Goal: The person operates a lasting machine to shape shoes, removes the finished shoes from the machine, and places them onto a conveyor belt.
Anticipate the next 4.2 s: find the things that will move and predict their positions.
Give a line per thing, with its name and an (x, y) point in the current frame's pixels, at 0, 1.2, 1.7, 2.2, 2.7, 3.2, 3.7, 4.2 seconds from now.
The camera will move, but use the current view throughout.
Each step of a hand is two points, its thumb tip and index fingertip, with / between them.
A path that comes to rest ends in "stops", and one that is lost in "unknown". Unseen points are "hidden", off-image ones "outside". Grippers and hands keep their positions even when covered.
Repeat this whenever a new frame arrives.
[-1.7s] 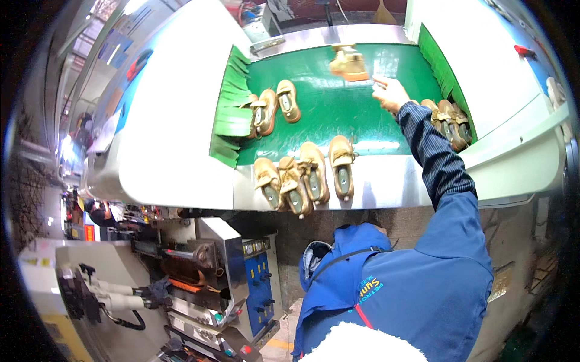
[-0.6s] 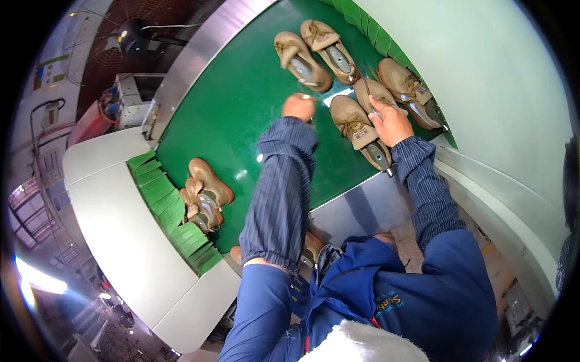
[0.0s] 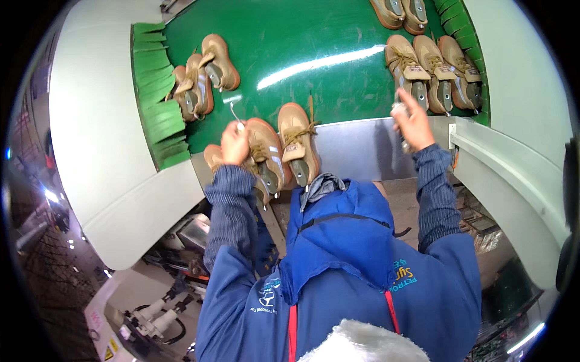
metal hook with taped dark handle: (399, 109) (339, 224) (345, 211) (296, 210) (286, 216) (275, 216) (285, 216) (281, 219)
metal hook with pale handle: (238, 123) (309, 178) (285, 237) (293, 314) (276, 318) (265, 317) (228, 283) (260, 221)
tan lace-up shoe: (298, 143) (298, 143) (298, 226) (268, 303) (249, 308) (239, 305) (226, 261) (251, 189)
left hand: (248, 127)/(247, 124) (313, 190)/(313, 185) (293, 240)/(295, 244) (282, 311)/(288, 312) (266, 315)/(271, 317) (255, 312)/(258, 313) (234, 276)/(237, 280) (265, 224)/(263, 226)
right hand: (396, 113)/(401, 91) (333, 234)/(337, 209) (338, 213)/(338, 186) (295, 220)/(289, 206) (282, 219)/(280, 214) (274, 223)/(274, 212) (282, 224)/(283, 206) (278, 229)/(283, 208)

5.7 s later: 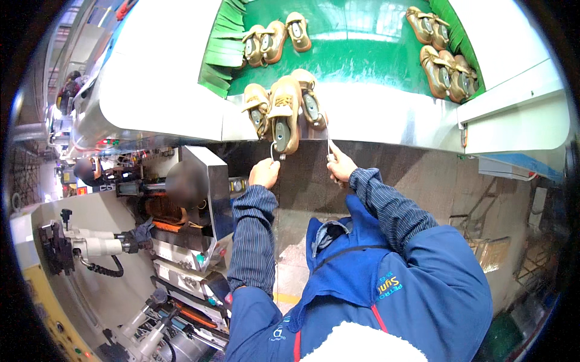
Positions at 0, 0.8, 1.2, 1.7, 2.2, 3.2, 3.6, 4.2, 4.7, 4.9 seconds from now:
metal hook with taped dark handle: (330, 154) (370, 115) (340, 77) (197, 183) (175, 202) (183, 200) (186, 260) (270, 155) (325, 147) (326, 141)
metal hook with pale handle: (273, 156) (277, 339) (232, 346) (196, 316) (211, 328) (202, 304) (234, 278) (252, 261) (265, 249) (271, 256)
tan lace-up shoe: (285, 113) (235, 313) (204, 337) (189, 307) (196, 313) (183, 314) stops
tan lace-up shoe: (309, 98) (315, 90) (301, 68) (150, 156) (162, 207) (166, 211) (159, 213) stops
left hand: (276, 162)/(272, 168) (261, 334)/(269, 333) (219, 347)/(226, 345) (196, 320)/(200, 320) (214, 327)/(211, 329) (200, 300)/(202, 299) (236, 277)/(239, 276) (301, 279)/(304, 280) (273, 249)/(274, 249) (285, 242)/(287, 241)
right hand: (331, 166)/(330, 142) (369, 126)/(361, 108) (342, 93)/(335, 74) (191, 196)/(175, 153) (175, 207)/(169, 197) (185, 208)/(179, 197) (187, 265)/(181, 255) (260, 156)/(266, 147) (328, 152)/(335, 148) (330, 143)/(337, 140)

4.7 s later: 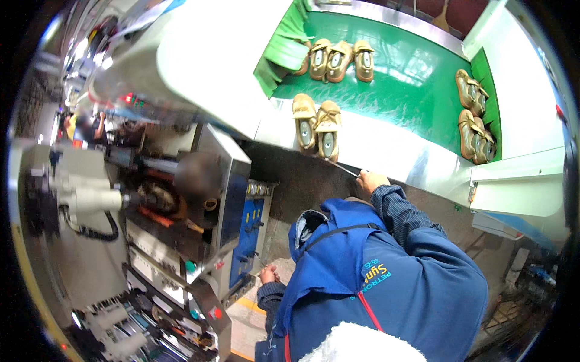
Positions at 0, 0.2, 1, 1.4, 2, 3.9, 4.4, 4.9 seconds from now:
metal hook with taped dark handle: (354, 176) (357, 170) (387, 89) (388, 90) (383, 89) (192, 219) (198, 221) (194, 210)
metal hook with pale handle: (261, 263) (267, 271) hidden hidden hidden (289, 285) (210, 351) (182, 325)
tan lace-up shoe: (328, 130) (328, 130) (330, 125) (340, 128) (351, 133) stops
tan lace-up shoe: (363, 61) (363, 61) (363, 61) (363, 61) (367, 60) (376, 137) stops
left hand: (270, 265)/(271, 265) (284, 260)/(286, 260) (333, 152)/(315, 145) (347, 155)/(333, 144) (315, 218)/(308, 219) (296, 285)/(294, 285) (213, 341)/(213, 342) (190, 328)/(191, 330)
right hand: (357, 181)/(364, 179) (361, 173)/(366, 171) (387, 92)/(391, 94) (389, 93)/(393, 94) (380, 90)/(384, 93) (193, 225)/(189, 206) (193, 221)/(186, 204) (188, 217)/(179, 201)

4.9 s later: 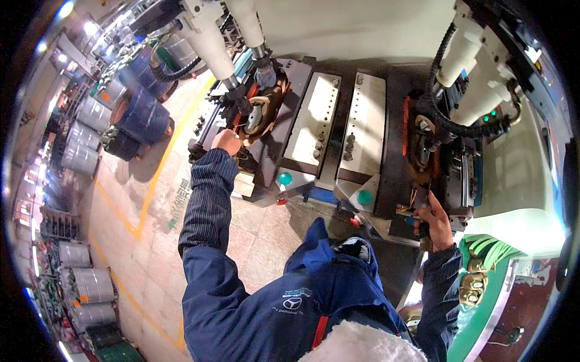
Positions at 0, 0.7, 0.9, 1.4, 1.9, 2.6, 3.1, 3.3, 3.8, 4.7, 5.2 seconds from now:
metal hook with taped dark handle: (423, 213) (419, 216) (421, 217) (421, 218) (430, 197) outside outside outside outside (450, 306) (449, 301)
metal hook with pale handle: (237, 129) (237, 137) (241, 139) (253, 139) (243, 131) (329, 209) (439, 312) (468, 344) outside (454, 278) (462, 286)
tan lace-up shoe: (260, 110) (260, 110) (260, 110) (254, 113) (261, 112) (280, 202) (458, 326) (467, 352) outside stops
tan lace-up shoe: (422, 145) (422, 145) (422, 145) (415, 155) (423, 147) (466, 358) outside stops
left hand: (235, 141)/(231, 141) (241, 145)/(235, 138) (245, 146)/(240, 140) (254, 149)/(250, 144) (242, 139)/(240, 140) (319, 221)/(321, 215) (433, 316)/(427, 309) (460, 348)/(462, 341) outside (453, 282)/(454, 276) (456, 289)/(458, 285)
right hand: (422, 210)/(427, 189) (416, 220)/(425, 199) (418, 221)/(426, 200) (417, 215)/(425, 195) (421, 200)/(433, 179) outside outside outside outside (450, 305)/(451, 309) (449, 297)/(449, 306)

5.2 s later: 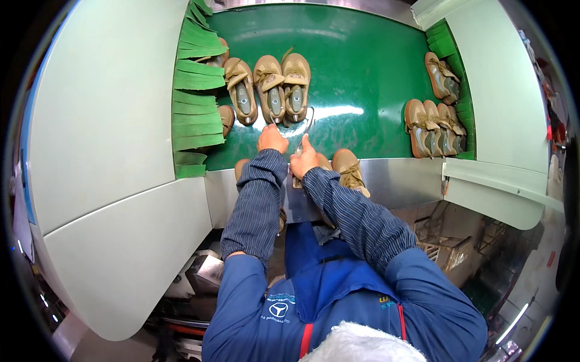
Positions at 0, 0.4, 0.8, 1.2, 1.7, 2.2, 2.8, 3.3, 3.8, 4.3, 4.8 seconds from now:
metal hook with taped dark handle: (301, 148) (295, 141) (290, 145) (300, 143) (280, 146) (366, 144) (394, 167) (426, 176) outside (198, 330) (222, 321)
metal hook with pale handle: (273, 124) (271, 124) (272, 122) (269, 123) (264, 123) (261, 141) (307, 349) outside outside outside outside
tan lace-up shoe: (295, 87) (296, 88) (300, 88) (302, 90) (300, 89) (326, 100) (365, 140) (369, 173) outside (188, 347) (198, 349)
tan lace-up shoe: (270, 89) (270, 89) (271, 89) (271, 89) (271, 90) (273, 110) (275, 314) outside outside outside outside
left hand: (280, 138)/(274, 129) (277, 137)/(272, 128) (274, 133)/(270, 123) (270, 133)/(267, 125) (265, 135)/(263, 128) (265, 147)/(263, 150) (290, 339)/(295, 340) outside outside outside outside
right hand: (294, 156)/(308, 136) (288, 153)/(302, 134) (281, 153)/(297, 134) (295, 153)/(303, 132) (270, 164)/(287, 139) (363, 154)/(361, 129) (392, 179)/(389, 160) (422, 193)/(421, 167) outside (204, 330)/(187, 320) (222, 322)/(210, 311)

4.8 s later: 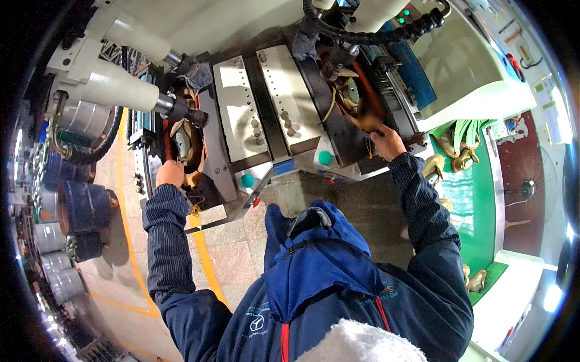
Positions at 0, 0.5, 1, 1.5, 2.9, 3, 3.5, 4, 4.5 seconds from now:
metal hook with taped dark handle: (375, 136) (378, 143) (381, 152) (381, 152) (381, 152) (381, 152) (381, 152) (384, 150) (387, 149)
metal hook with pale handle: (179, 160) (179, 193) stops
left hand: (180, 162)/(177, 167) (230, 164)/(218, 150) (278, 190)/(274, 182) (306, 206)/(310, 204) (448, 217)/(443, 200) (464, 229)/(453, 201) (449, 217)/(439, 185) (427, 187)/(445, 177) (333, 196)/(333, 187)
right hand: (376, 135)/(378, 125) (330, 132)/(329, 117) (350, 163)/(348, 154) (311, 216)/(311, 198) (434, 235)/(453, 202) (446, 219)/(467, 194) (452, 246)/(457, 199) (450, 202)/(450, 177) (406, 162)/(411, 149)

